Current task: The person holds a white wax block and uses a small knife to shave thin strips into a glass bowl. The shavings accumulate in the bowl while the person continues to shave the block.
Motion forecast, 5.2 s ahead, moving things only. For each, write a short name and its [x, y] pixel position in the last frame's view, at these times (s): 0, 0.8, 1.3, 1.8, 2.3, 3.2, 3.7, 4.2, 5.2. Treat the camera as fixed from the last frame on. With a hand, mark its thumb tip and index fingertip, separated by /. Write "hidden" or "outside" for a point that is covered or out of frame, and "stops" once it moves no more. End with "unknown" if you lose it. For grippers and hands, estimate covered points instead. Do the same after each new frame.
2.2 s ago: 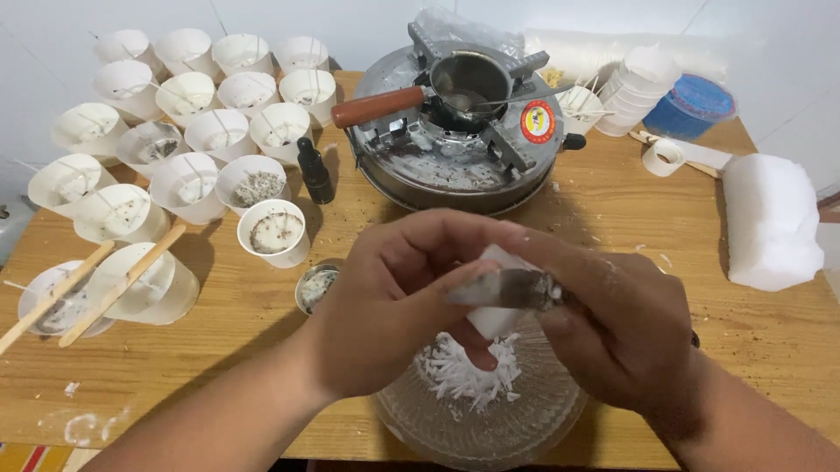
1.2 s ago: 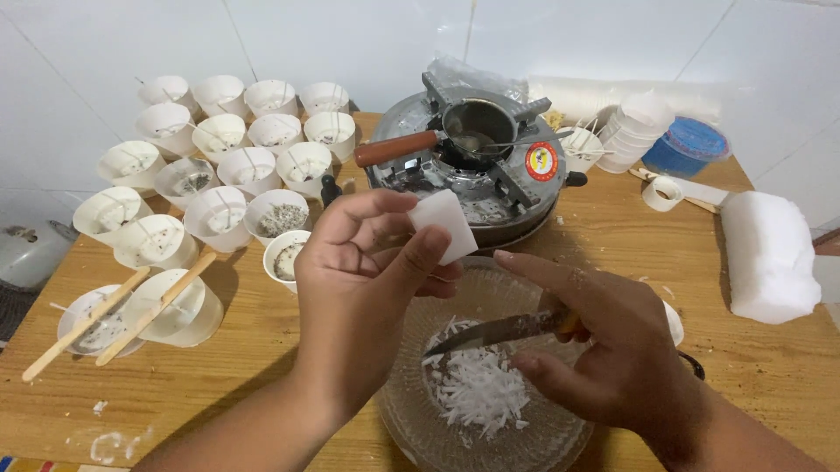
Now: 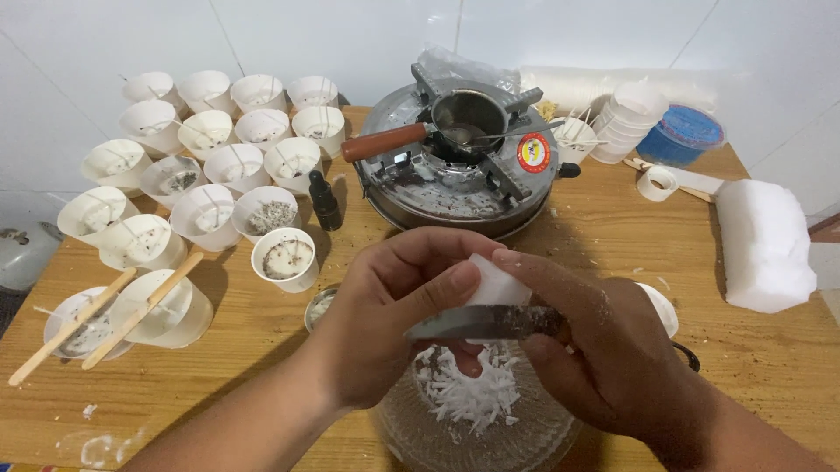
small white wax block: [495, 291] [493, 293] [493, 307] [491, 306] [493, 297] [499, 312] [495, 303] [499, 305] [411, 210]
small knife with yellow handle: [522, 321] [519, 327] [531, 310] [530, 312] [512, 329] [519, 322] [501, 351] [499, 349] [511, 315]
left hand: [473, 274]/[499, 257] [475, 277]/[507, 267] [483, 276]/[508, 267] [483, 279]/[508, 269] [475, 275]/[502, 263] [491, 285]/[518, 284] [478, 280]/[502, 265] [487, 285]/[515, 278] [407, 223]/[368, 212]
right hand: [536, 330]/[512, 262] [527, 337]/[510, 263] [542, 319]/[512, 264] [539, 325]/[508, 267] [521, 344]/[503, 261] [533, 335]/[496, 261] [508, 363]/[484, 249] [514, 361]/[488, 253] [515, 370]/[515, 247]

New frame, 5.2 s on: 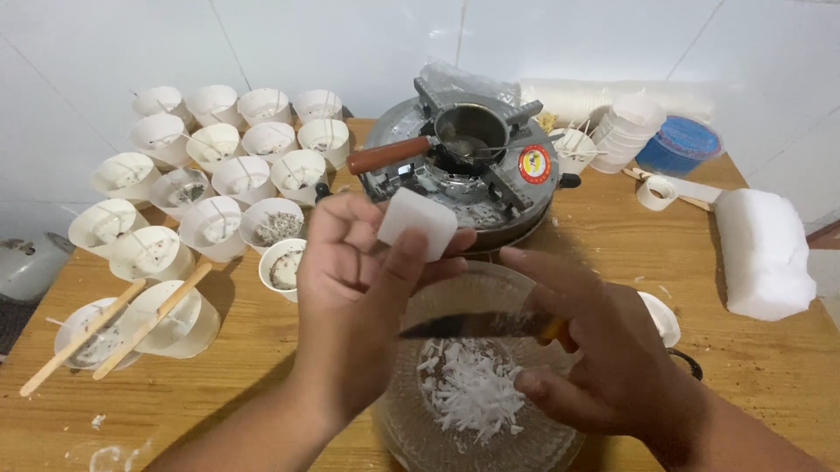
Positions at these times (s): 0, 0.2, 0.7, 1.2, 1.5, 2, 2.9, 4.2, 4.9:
small white wax block: [417, 223] [403, 223] [417, 232] [434, 243] [484, 290] [501, 305] [497, 311] stops
small knife with yellow handle: [514, 324] [511, 329] [511, 336] [528, 332] [521, 347] [508, 345] [510, 350] [498, 373] [504, 362]
left hand: [414, 236]/[376, 225] [411, 239]/[373, 185] [436, 254]/[413, 202] [458, 266]/[434, 223] [487, 309]/[469, 257] [493, 338]/[481, 290] [496, 337]/[476, 297] [489, 355]/[480, 302] [493, 334]/[468, 312]
right hand: [519, 378]/[518, 258] [509, 370]/[509, 260] [493, 370]/[494, 273] [548, 358]/[554, 240] [529, 364]/[534, 253] [515, 361]/[503, 263] [518, 365]/[495, 268] [512, 384]/[495, 269] [515, 374]/[496, 265]

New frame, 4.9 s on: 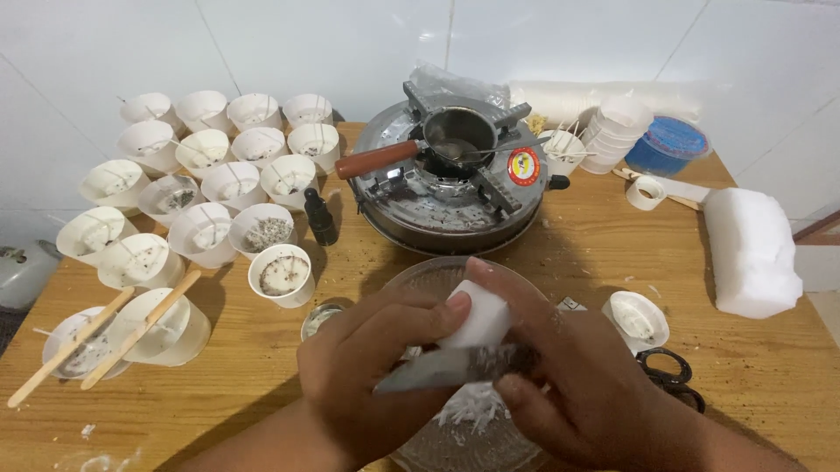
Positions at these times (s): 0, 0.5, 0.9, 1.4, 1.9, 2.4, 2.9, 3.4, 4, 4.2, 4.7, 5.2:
small white wax block: [475, 319] [473, 320] [474, 339] [477, 316] [461, 317] [404, 213] [408, 216] [391, 216] [409, 208] [411, 215] [396, 210] [420, 222]
small knife with yellow handle: [490, 363] [484, 373] [502, 319] [498, 342] [513, 295] [498, 348] [503, 329] [509, 318] [580, 204] [594, 226] [610, 250] [597, 255]
left hand: [475, 337]/[451, 315] [482, 358]/[459, 307] [477, 334]/[452, 332] [481, 340]/[455, 309] [467, 318]/[448, 297] [408, 234]/[414, 204] [400, 225]/[415, 215] [357, 203]/[400, 198] [377, 214]/[413, 180] [380, 213]/[418, 183] [356, 203]/[407, 176] [432, 245]/[397, 168]
right hand: [501, 375]/[481, 267] [498, 384]/[479, 266] [519, 341]/[481, 273] [506, 359]/[478, 270] [521, 316]/[496, 247] [498, 368]/[473, 287] [491, 341]/[489, 267] [508, 318]/[504, 263] [598, 213]/[600, 233] [600, 228]/[629, 247] [633, 247]/[637, 255] [623, 254]/[617, 257]

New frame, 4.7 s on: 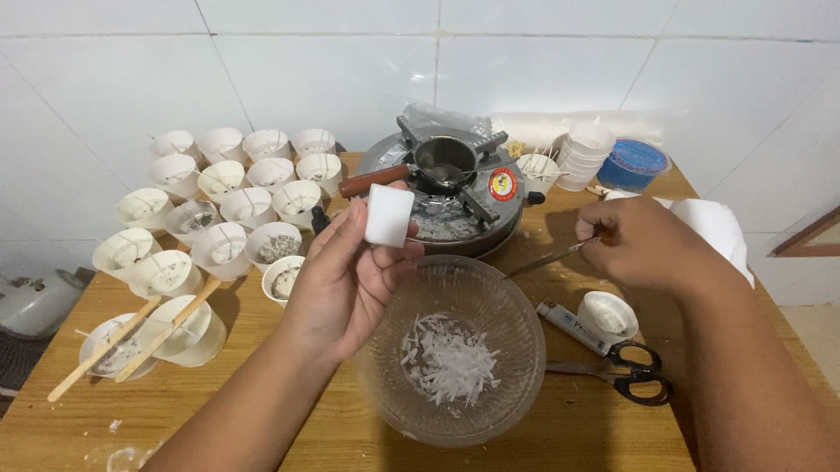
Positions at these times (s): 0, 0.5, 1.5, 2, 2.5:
small white wax block: [388, 215] [407, 222] [478, 277] [558, 258] [544, 267]
small knife with yellow handle: [572, 249] [564, 255] [622, 253] [622, 253] hidden
left hand: [356, 209]/[397, 189] [418, 241]/[388, 181] [470, 296]/[464, 261] [442, 259]/[445, 242] [452, 281]/[451, 238]
right hand: [594, 248]/[598, 255] [589, 255]/[585, 258] [485, 284]/[491, 257] [549, 271]/[548, 245] [541, 248]/[546, 226]

